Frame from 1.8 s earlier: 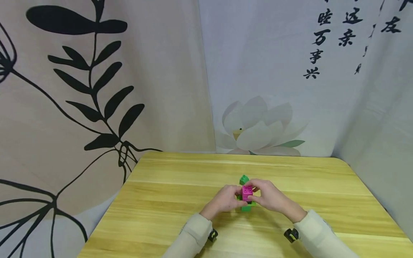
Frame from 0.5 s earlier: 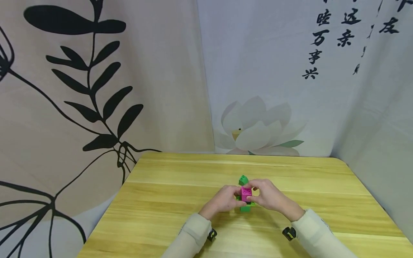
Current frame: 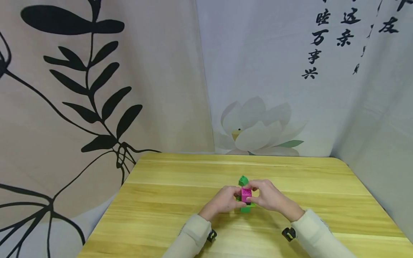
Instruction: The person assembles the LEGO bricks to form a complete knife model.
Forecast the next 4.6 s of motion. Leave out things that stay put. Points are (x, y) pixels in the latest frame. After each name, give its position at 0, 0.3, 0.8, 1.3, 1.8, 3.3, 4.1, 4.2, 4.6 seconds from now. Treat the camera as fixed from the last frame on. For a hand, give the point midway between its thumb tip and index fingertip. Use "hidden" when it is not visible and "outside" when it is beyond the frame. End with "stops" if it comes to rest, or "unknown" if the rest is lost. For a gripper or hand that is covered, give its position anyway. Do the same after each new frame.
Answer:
green sloped LEGO brick: (243, 181) (243, 181) (243, 181) (243, 181) (243, 181) (244, 180) (253, 178) stops
right hand: (241, 195) (240, 196) (240, 194) (245, 184) (242, 181) (237, 180) (247, 177) stops

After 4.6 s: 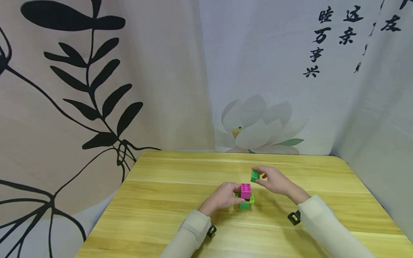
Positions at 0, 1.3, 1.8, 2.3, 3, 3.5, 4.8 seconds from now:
green sloped LEGO brick: (255, 176) (248, 183) stops
right hand: (249, 175) (242, 181) (240, 184) stops

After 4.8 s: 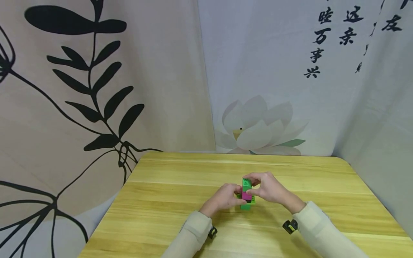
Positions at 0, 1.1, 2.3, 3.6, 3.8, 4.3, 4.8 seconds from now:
pink LEGO brick: (247, 195) (247, 196) (247, 196) (245, 181) stops
green sloped LEGO brick: (247, 185) (247, 186) (247, 186) (245, 172) (244, 171) (243, 171) (242, 173)
green, lime and black LEGO knife hilt: (246, 204) (246, 204) (246, 205) (245, 197) stops
left hand: (242, 199) (243, 199) (241, 200) (238, 186) (238, 186) (239, 187) (238, 192)

